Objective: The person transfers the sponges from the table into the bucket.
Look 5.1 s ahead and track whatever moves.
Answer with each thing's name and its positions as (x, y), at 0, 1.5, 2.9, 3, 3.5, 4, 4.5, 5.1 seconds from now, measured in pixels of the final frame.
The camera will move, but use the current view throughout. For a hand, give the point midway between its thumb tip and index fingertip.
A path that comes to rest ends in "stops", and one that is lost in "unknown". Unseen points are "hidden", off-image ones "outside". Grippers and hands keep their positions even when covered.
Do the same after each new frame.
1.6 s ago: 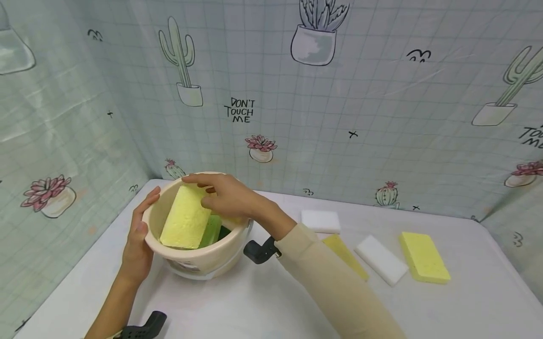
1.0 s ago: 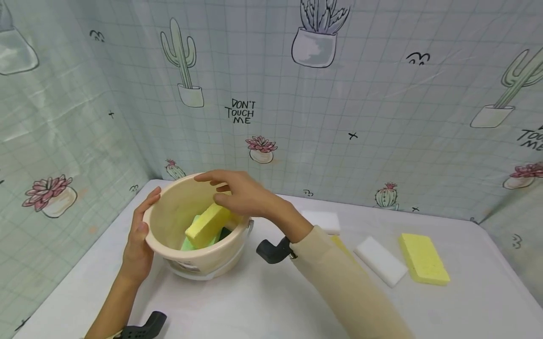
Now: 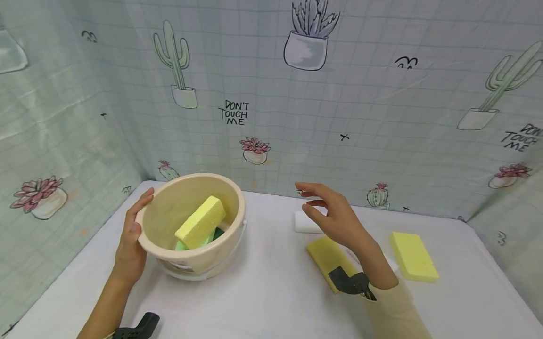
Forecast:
dark yellow sponge: (332, 262) (332, 262) (333, 264) (333, 264) (328, 267) (325, 265) (323, 260) (316, 244)
right hand: (298, 197) (341, 271) (340, 277) (340, 276) (341, 278) (340, 274) (340, 265) (336, 248)

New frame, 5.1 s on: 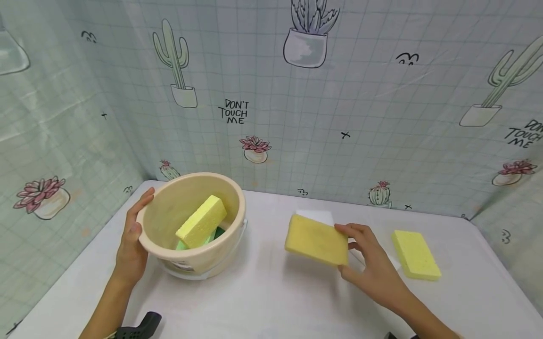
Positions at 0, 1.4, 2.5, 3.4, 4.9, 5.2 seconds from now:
dark yellow sponge: (316, 240) (294, 223) (248, 207) (220, 210) (198, 199) (195, 208)
right hand: (337, 247) (316, 227) (273, 206) (233, 198) (212, 187) (208, 193)

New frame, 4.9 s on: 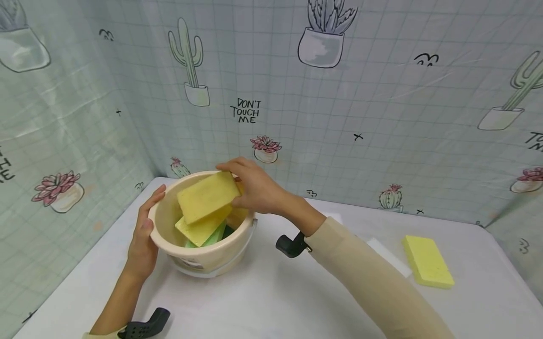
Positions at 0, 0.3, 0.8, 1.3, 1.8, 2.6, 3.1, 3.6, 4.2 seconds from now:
dark yellow sponge: (209, 197) (206, 206) (201, 215) (201, 220) (205, 208) (210, 200) (206, 203) (211, 214) (211, 227)
right hand: (223, 185) (220, 191) (213, 199) (212, 205) (216, 192) (220, 183) (216, 186) (216, 194) (218, 210)

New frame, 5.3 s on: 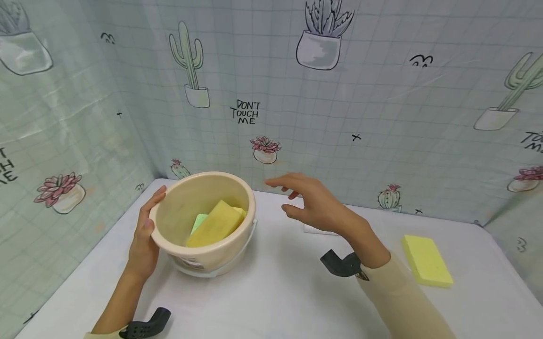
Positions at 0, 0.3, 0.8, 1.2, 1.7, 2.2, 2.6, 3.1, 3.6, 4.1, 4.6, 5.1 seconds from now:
white sponge: (317, 229) (317, 229) (317, 229) (317, 229) (317, 229) (332, 211) (334, 212) (333, 217) (331, 207) (335, 170) (342, 142) hidden
right hand: (274, 197) (292, 205) (309, 212) (327, 213) (333, 223) (336, 224) (337, 225) (338, 226) (340, 217) (335, 204) (329, 203) (325, 204)

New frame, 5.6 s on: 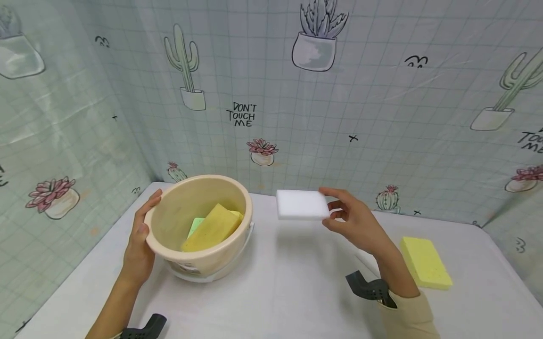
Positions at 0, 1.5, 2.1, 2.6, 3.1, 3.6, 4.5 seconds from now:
white sponge: (303, 204) (277, 192) (232, 190) (208, 202) (194, 208) (188, 208) (199, 218)
right hand: (320, 208) (295, 190) (252, 183) (225, 191) (211, 196) (208, 195) (214, 188)

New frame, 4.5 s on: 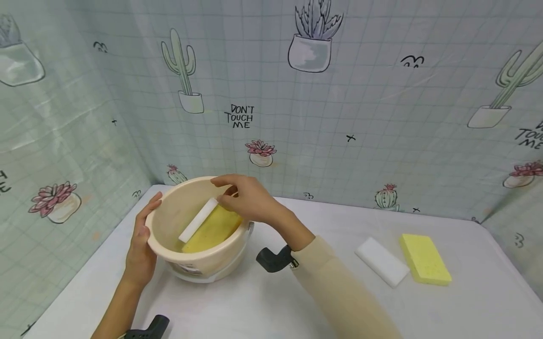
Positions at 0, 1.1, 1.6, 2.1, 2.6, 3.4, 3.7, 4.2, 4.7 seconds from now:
right hand: (213, 191) (311, 215) (351, 237) (380, 259) (392, 267) (391, 273) stops

